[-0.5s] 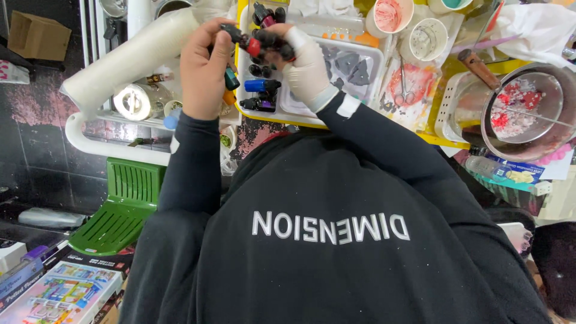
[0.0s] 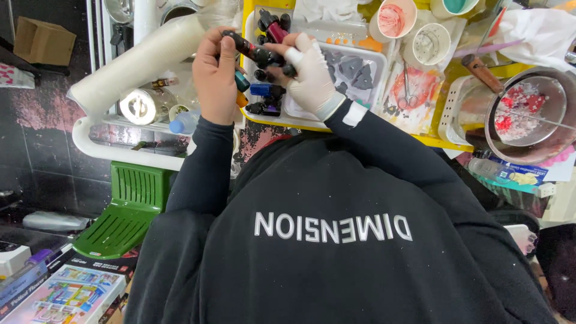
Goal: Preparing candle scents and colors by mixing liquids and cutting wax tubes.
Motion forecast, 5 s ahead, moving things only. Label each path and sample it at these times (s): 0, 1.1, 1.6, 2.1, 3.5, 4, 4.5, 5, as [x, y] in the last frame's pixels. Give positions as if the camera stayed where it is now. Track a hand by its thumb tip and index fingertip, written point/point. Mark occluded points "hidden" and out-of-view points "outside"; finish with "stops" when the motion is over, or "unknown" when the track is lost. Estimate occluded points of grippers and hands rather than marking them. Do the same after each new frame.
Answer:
red-labelled dye bottle: [249, 49] [234, 48] [239, 46] [310, 70] [349, 121] [382, 145] [476, 153] [526, 157]
teal-labelled dye bottle: [241, 81] [233, 81] [242, 78] [253, 69] hidden [244, 57] stops
orange-labelled dye bottle: [241, 100] [238, 99] [252, 92] [257, 84] [258, 60] stops
black dye bottle: [279, 63] [264, 60] [266, 64] [269, 64] hidden hidden hidden hidden
left hand: [227, 40]/[232, 29] [210, 43]/[220, 38] [215, 44]/[225, 36] [236, 40]/[236, 23] [244, 57]/[243, 44] [362, 133]/[385, 116] [479, 169]/[488, 150] [521, 144]/[529, 118]
right hand: [271, 73]/[267, 48] [254, 74]/[263, 49] [268, 83]/[269, 35] [302, 88]/[300, 64] [345, 133]/[344, 116] [382, 163]/[378, 143] [496, 149]/[482, 147] [498, 193]/[554, 157]

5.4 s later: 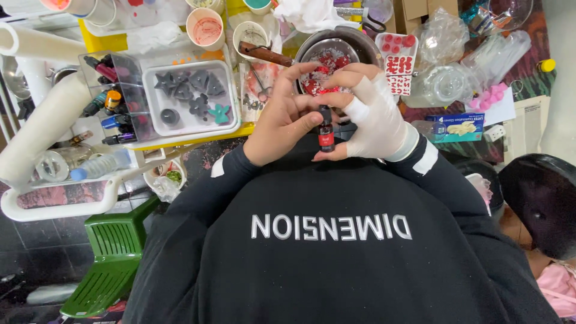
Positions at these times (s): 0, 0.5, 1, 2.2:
red-labelled dye bottle: [326, 131] [435, 62] [311, 113] [410, 45]
left hand: [320, 117]/[312, 68] [253, 98]/[253, 72] [233, 92]/[241, 83] [238, 96]/[247, 90]
right hand: [315, 155]/[318, 100] [406, 80]/[458, 33] [290, 122]/[318, 79] [383, 56]/[447, 12]

